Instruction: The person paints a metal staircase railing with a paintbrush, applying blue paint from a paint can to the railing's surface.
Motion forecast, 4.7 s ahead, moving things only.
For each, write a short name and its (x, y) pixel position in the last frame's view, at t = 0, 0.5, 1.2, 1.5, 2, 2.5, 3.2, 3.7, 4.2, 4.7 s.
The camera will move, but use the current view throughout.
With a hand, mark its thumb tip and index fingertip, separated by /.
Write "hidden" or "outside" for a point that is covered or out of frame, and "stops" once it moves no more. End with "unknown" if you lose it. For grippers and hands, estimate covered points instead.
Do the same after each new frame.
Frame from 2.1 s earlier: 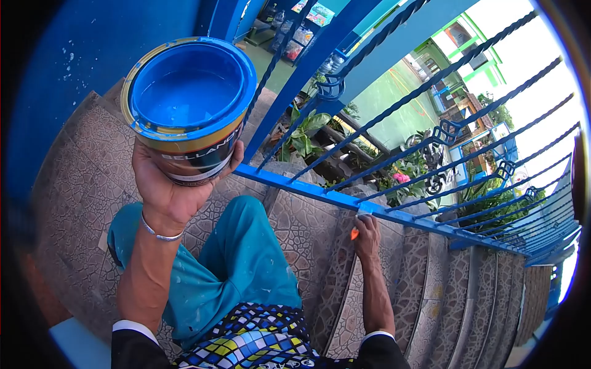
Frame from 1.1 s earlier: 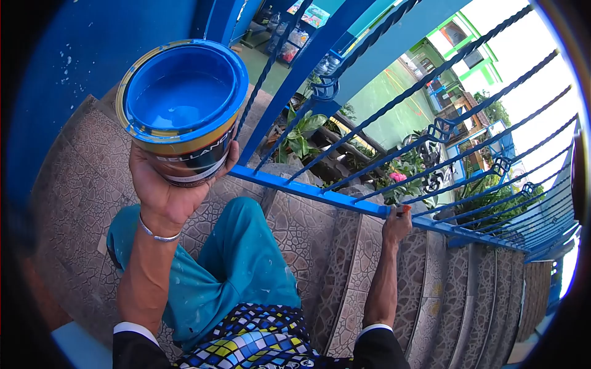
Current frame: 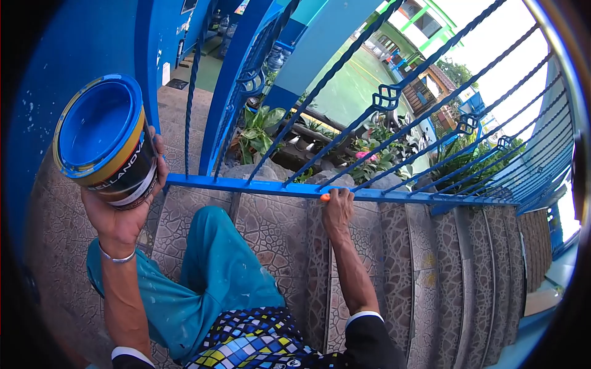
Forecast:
open can of blue paint: (107, 142) (107, 140) (104, 141) (102, 140) (105, 141) (107, 141) (105, 142) (117, 144) (117, 149) (119, 154)
paintbrush with orange-tipped handle: (332, 194) (338, 194) (339, 190) (330, 196) (336, 191) (326, 202) (341, 197) (356, 205) (310, 184) (318, 208)
left hand: (82, 152)/(138, 127) (81, 152)/(139, 126) (78, 153)/(137, 127) (76, 154)/(134, 127) (80, 150)/(135, 126) (83, 151)/(137, 125) (84, 152)/(137, 125) (87, 154)/(135, 123) (84, 165)/(126, 129) (86, 163)/(138, 133)
right hand: (330, 199)/(331, 192) (338, 199)/(339, 193) (334, 193)/(333, 187) (325, 201)/(324, 195) (332, 194)/(333, 188) (324, 206)/(322, 200) (338, 195)/(341, 192) (361, 201)/(360, 199) (320, 171)/(320, 170) (335, 175)/(329, 190)

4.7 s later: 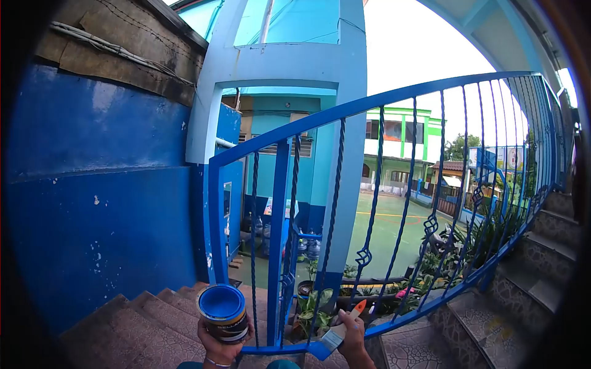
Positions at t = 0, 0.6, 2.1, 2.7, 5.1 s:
open can of blue paint: (223, 314) (256, 322) (406, 342) (416, 347) (416, 347)
paintbrush with orange-tipped handle: (339, 331) (345, 326) (423, 341) (429, 357) hidden
left hand: (202, 315)/(234, 306) (236, 322)/(268, 315) (388, 340)/(394, 342) (403, 338)/(408, 343) unknown
right hand: (342, 311)/(342, 320) (328, 323)/(326, 310) (402, 353)/(417, 333) (409, 359)/(427, 344) (360, 359)/(355, 349)

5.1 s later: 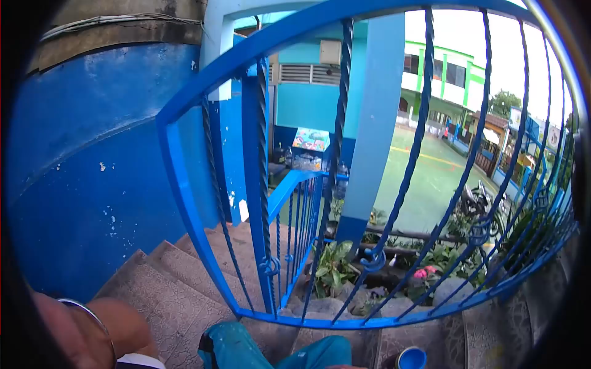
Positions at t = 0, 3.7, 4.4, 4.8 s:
right hand: outside/(331, 368) (438, 359)/(440, 359) (448, 361)/(450, 361) (458, 364)/(457, 361)

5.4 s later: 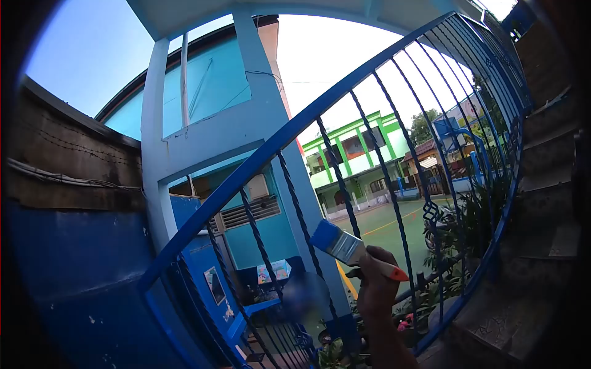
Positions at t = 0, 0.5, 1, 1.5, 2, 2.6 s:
paintbrush with orange-tipped handle: (356, 253) (325, 159) (325, 150) (319, 159) (316, 157) (315, 152)
right hand: (366, 257)/(369, 248) (324, 161)/(327, 152) (319, 151)/(324, 141) (318, 158)/(322, 149) (310, 156)/(317, 146) (311, 153)/(317, 142)

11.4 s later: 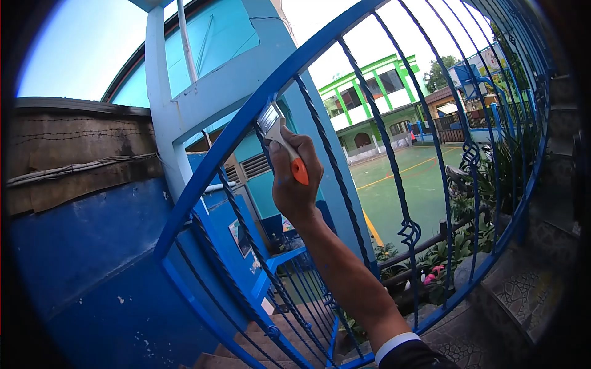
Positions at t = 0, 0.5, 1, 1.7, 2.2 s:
paintbrush with orange-tipped handle: hidden hidden (292, 130) (248, 280) (245, 360)

